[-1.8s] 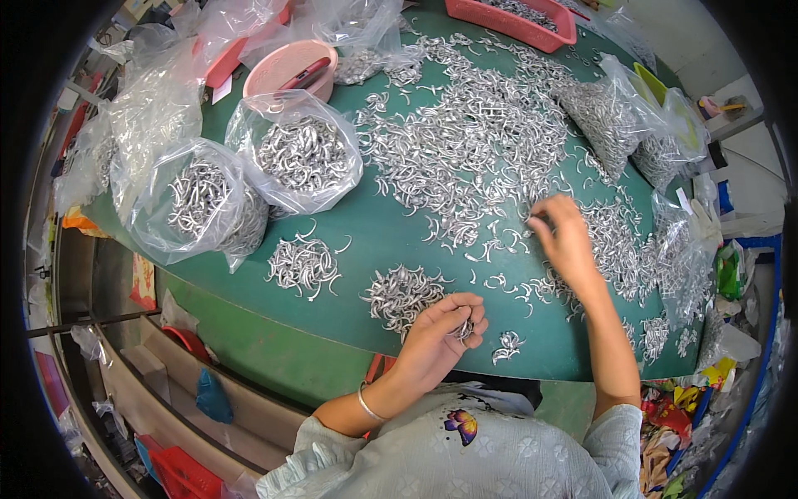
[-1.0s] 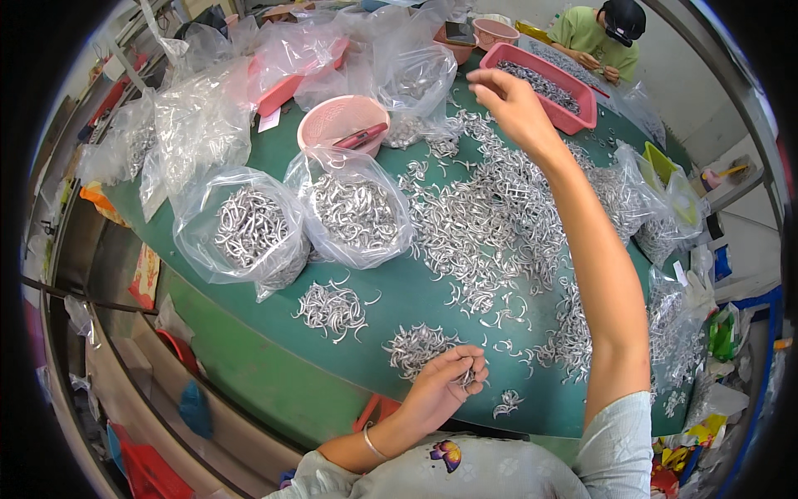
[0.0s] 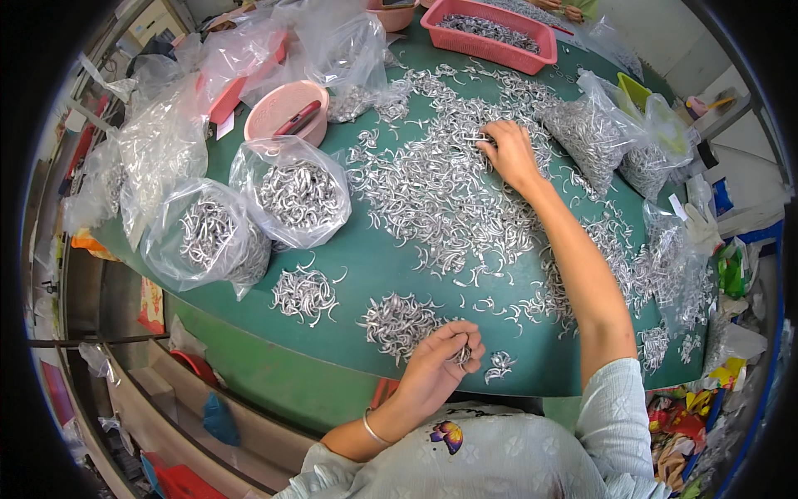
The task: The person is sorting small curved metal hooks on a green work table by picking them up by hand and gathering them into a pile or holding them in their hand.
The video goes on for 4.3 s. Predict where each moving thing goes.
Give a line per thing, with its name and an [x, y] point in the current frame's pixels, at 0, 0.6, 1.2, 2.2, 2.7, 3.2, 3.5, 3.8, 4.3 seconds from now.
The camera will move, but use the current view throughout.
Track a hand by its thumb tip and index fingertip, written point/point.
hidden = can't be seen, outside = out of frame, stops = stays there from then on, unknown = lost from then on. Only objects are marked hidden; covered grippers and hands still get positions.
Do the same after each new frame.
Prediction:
handful of curved silver hooks: [461, 354] [468, 349] [464, 356] [461, 358] [463, 354] [461, 354] [455, 342] [439, 339] [454, 338]
small silver metal piece: hidden hidden [544, 211] [531, 232] hidden hidden hidden hidden hidden
left hand: [461, 338]/[471, 329] [468, 334]/[480, 324] [465, 338]/[474, 327] [460, 342]/[471, 332] [466, 336]/[473, 325] [463, 338]/[471, 327] [453, 326]/[461, 317] [436, 322]/[443, 312] [451, 322]/[460, 314]
right hand: [483, 141]/[487, 130] [489, 209]/[478, 195] [539, 208]/[534, 193] [533, 230]/[533, 225] [691, 273]/[693, 271] [679, 252]/[686, 235] [462, 150]/[468, 110] [452, 179]/[450, 148] [486, 195]/[485, 161]

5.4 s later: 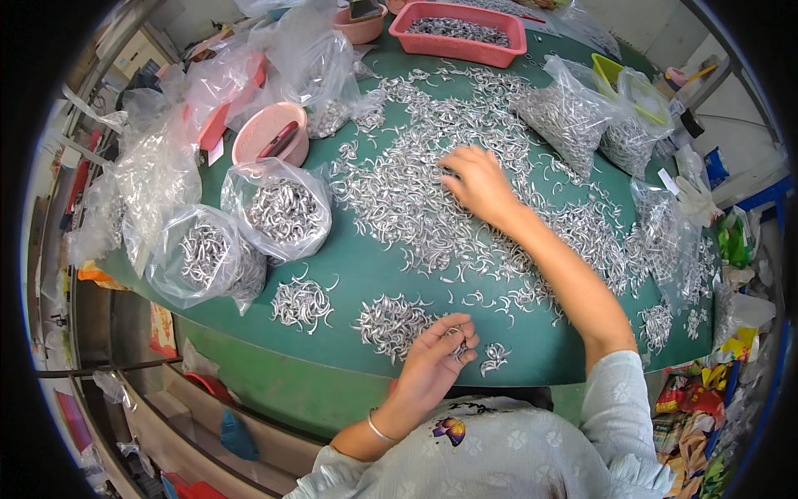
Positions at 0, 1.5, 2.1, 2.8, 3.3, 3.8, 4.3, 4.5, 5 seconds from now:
handful of curved silver hooks: [458, 344] [448, 350] [396, 343] hidden hidden hidden hidden hidden hidden
medium pile of curved silver hooks: [394, 324] [394, 324] [394, 324] [394, 324] [394, 324] [418, 327] [407, 331] stops
left hand: [457, 336]/[465, 317] [443, 331]/[458, 317] [365, 325]/[394, 307] [195, 272]/[209, 251] [209, 265]/[204, 241] [394, 324]/[383, 293] [420, 341]/[417, 314] [468, 406]/[474, 403] [464, 358]/[497, 363]
right hand: [448, 181]/[448, 170] [698, 312]/[700, 304] [553, 348]/[551, 345] [544, 347]/[542, 345] [527, 354]/[526, 342] [441, 370]/[456, 318] [474, 352]/[472, 314] [511, 362]/[510, 334] [466, 377]/[471, 335]

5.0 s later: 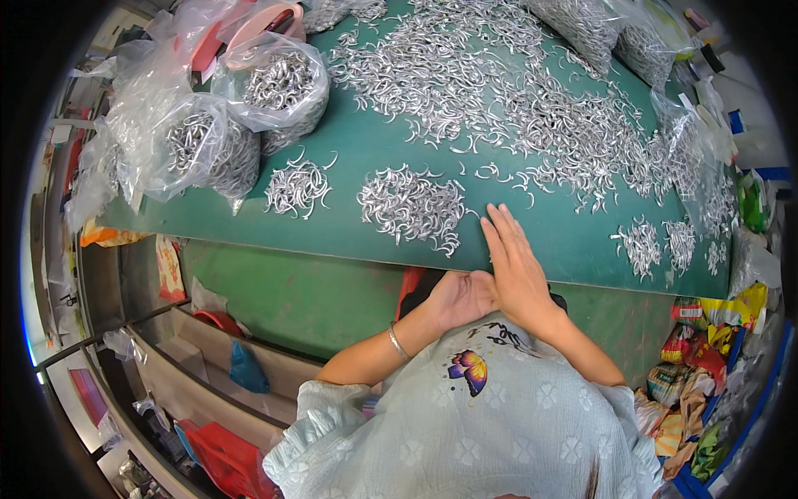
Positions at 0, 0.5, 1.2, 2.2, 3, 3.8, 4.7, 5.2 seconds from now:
small cluster of curved silver hooks: [494, 236] [479, 227] [471, 232] [454, 278] [466, 278] [459, 293] [473, 304] [415, 262]
left hand: [475, 254]/[511, 261] [472, 252]/[512, 268] [448, 241]/[501, 253] [449, 249]/[486, 252] [455, 243]/[494, 248] [462, 275]/[482, 271] [468, 265]/[512, 269] [413, 224]/[441, 212]
right hand: [477, 273]/[482, 221] [497, 258]/[498, 209] [470, 279]/[457, 235] [473, 315]/[462, 293] [493, 274]/[485, 258] [462, 310]/[460, 295] [514, 281]/[507, 277] [508, 280]/[505, 258]

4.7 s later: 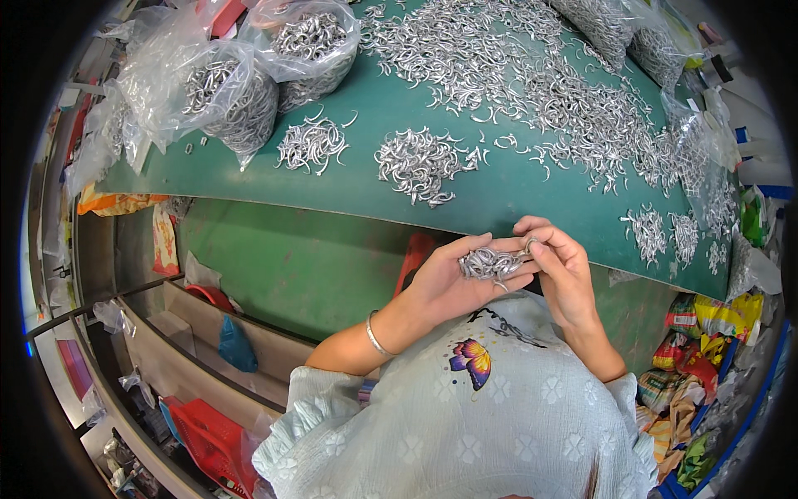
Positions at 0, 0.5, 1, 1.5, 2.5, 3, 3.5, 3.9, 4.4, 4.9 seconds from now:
small cluster of curved silver hooks: [491, 263] [439, 215] hidden hidden hidden hidden hidden hidden hidden hidden
left hand: [483, 230]/[526, 238] [430, 184]/[459, 175] [314, 33]/[293, 15] [403, 167]/[403, 136] [445, 176]/[456, 152] [457, 187]/[473, 170] [465, 188]/[468, 163] [462, 181]/[467, 159] [551, 225]/[569, 206] [598, 247]/[617, 221]
right hand: [529, 249]/[522, 245] [523, 248]/[521, 225] [522, 243]/[518, 234] [492, 181]/[491, 144] [502, 157]/[505, 154] [689, 242]/[693, 238] [630, 204]/[631, 198] [693, 259]/[697, 254] [686, 245]/[690, 245] [659, 244]/[662, 238]

